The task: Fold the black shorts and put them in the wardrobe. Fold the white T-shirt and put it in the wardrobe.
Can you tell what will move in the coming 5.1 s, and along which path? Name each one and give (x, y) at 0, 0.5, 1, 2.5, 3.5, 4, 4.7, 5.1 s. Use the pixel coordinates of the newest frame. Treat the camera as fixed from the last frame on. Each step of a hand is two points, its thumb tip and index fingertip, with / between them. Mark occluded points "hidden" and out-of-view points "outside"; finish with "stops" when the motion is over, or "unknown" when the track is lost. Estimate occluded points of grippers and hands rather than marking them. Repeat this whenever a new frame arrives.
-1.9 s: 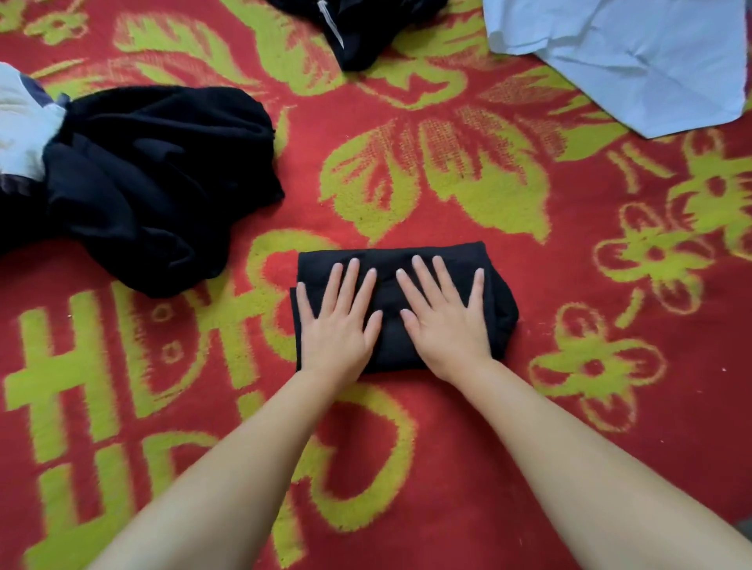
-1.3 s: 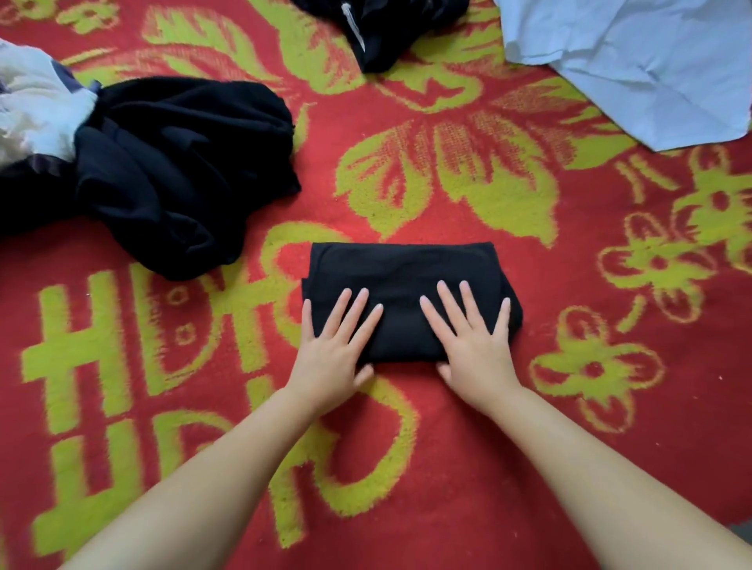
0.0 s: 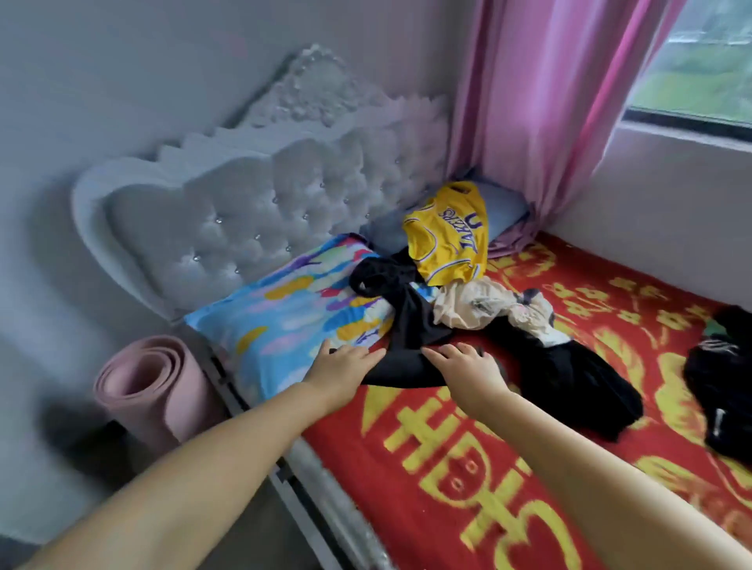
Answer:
black shorts: (405, 368) outside outside outside outside outside hidden hidden
left hand: (344, 369)/(381, 343) outside outside outside outside outside outside outside
right hand: (458, 382)/(426, 340) (104, 524)/(38, 509) outside outside outside outside outside outside

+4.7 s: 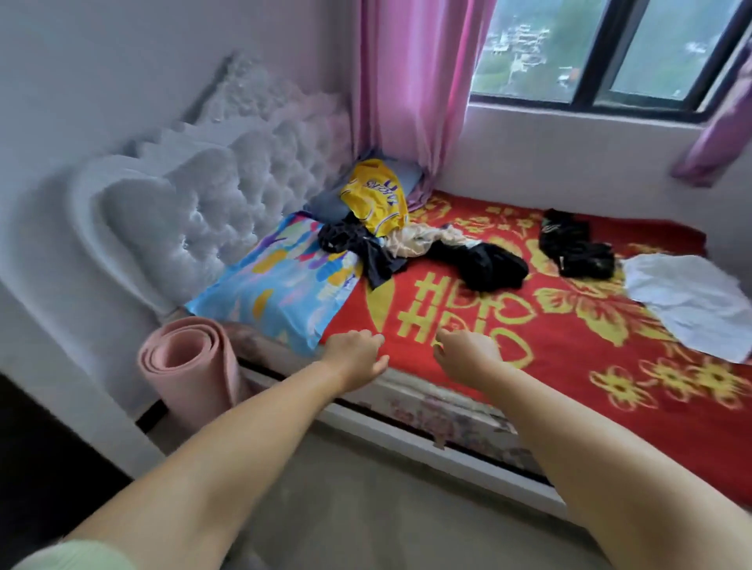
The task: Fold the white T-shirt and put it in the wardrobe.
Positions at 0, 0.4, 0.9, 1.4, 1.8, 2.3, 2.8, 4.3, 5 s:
white sleeveless T-shirt: (693, 300) (693, 300) (693, 300) (693, 300) (693, 300) (697, 307) (688, 296) (606, 214) (671, 241)
left hand: (388, 353)/(377, 341) (526, 324)/(512, 318) (558, 265)/(547, 263) (636, 311)/(626, 311) (649, 344)/(649, 335) (643, 349)/(641, 338) (635, 333)/(642, 316) (707, 113)/(705, 123) (695, 184)/(695, 196)
right hand: (437, 339)/(442, 336) (589, 332)/(594, 340) (620, 283)/(622, 290) (703, 333)/(699, 338) (694, 347)/(692, 345) (702, 343)/(692, 339) (651, 326)/(647, 328) (660, 163)/(664, 141) (720, 138)/(706, 151)

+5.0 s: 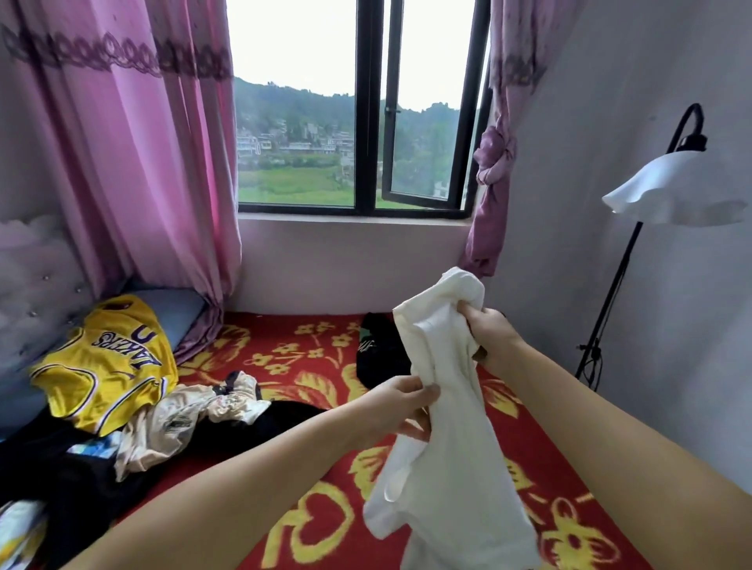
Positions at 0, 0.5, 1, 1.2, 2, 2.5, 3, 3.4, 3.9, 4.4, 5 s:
white sleeveless T-shirt: (452, 435) (394, 444) (460, 429) (471, 430) (410, 396) (434, 397) (415, 382) (415, 372) (402, 363) (380, 383) (400, 348)
left hand: (441, 387)/(450, 396) (405, 311)/(413, 319) (439, 338)/(435, 263) (449, 284)/(460, 264) (319, 217)/(326, 222) (420, 334)/(398, 337) (364, 308)/(356, 304) (330, 251)/(333, 254) (327, 239)/(333, 239) (326, 237)/(326, 250) (414, 218)/(415, 213)
right hand: (454, 299)/(445, 316) (418, 370)/(416, 370) (444, 287)/(434, 298) (428, 288)/(432, 293) (460, 325)/(465, 335) (446, 302)/(436, 299) (513, 276)/(515, 285) (516, 240)/(507, 252) (514, 229)/(507, 241) (488, 247)/(484, 255) (408, 240)/(394, 231)

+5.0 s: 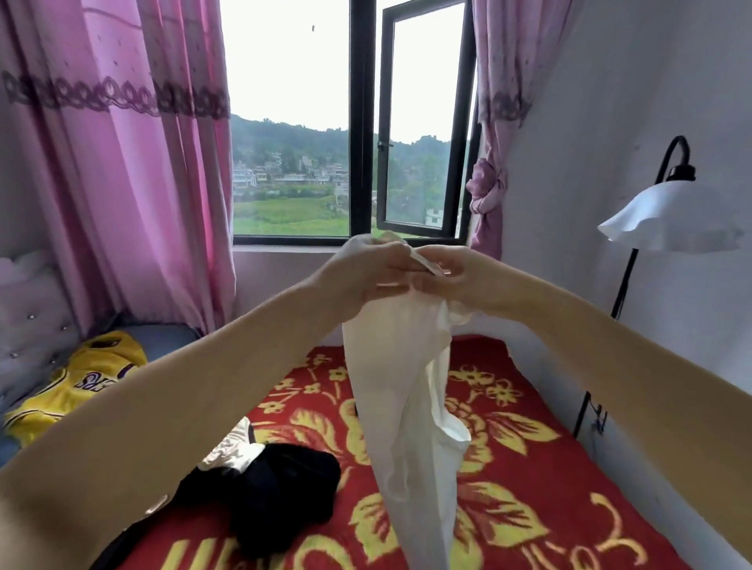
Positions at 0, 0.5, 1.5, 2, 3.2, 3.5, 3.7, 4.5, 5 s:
white sleeveless T-shirt: (405, 394) (428, 400) (467, 398) outside outside outside outside outside outside
left hand: (418, 257)/(418, 252) (394, 275)/(379, 284) (420, 400)/(420, 411) outside outside outside outside outside outside
right hand: (411, 280)/(396, 270) (479, 284)/(448, 276) (502, 386)/(494, 384) outside outside outside outside outside outside

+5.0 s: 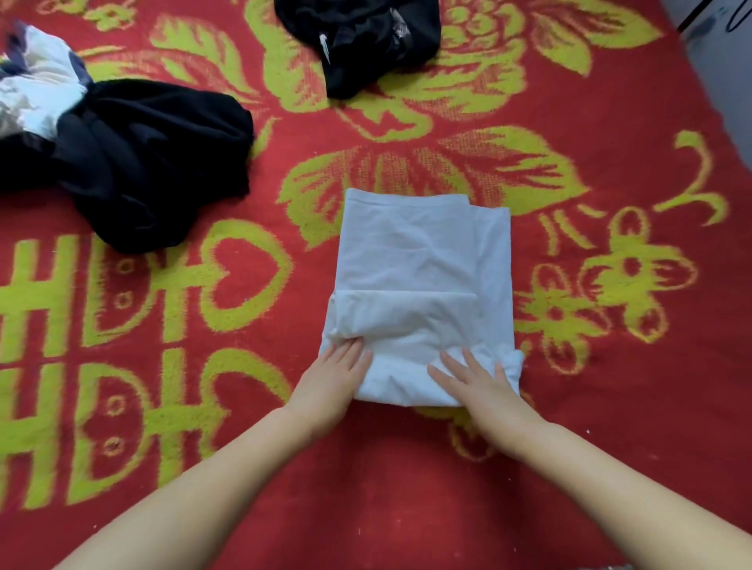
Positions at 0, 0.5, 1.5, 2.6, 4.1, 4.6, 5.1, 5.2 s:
white sleeveless T-shirt: (419, 303) (412, 346) (408, 341) hidden hidden outside outside outside
left hand: (337, 380)/(364, 354) (320, 309)/(327, 316) (355, 423)/(373, 373) unknown
right hand: (483, 397)/(426, 360) (471, 288)/(460, 280) (454, 429)/(425, 363) outside unknown

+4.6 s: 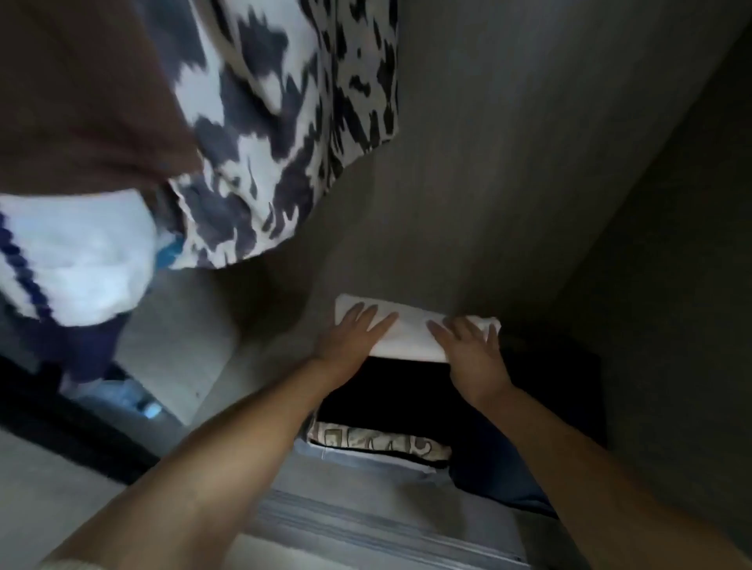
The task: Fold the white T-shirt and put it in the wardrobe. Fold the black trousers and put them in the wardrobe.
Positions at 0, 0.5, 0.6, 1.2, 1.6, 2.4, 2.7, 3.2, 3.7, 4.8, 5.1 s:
white sleeveless T-shirt: (411, 331) (401, 391) (401, 386) (454, 357) (454, 357) hidden hidden hidden hidden hidden hidden
left hand: (366, 337)/(393, 312) (357, 428)/(377, 389) (363, 420)/(382, 380) (514, 182)/(516, 128) unknown
right hand: (459, 362)/(430, 318) (434, 442)/(408, 394) (434, 437)/(414, 391) (615, 190)/(567, 164) unknown

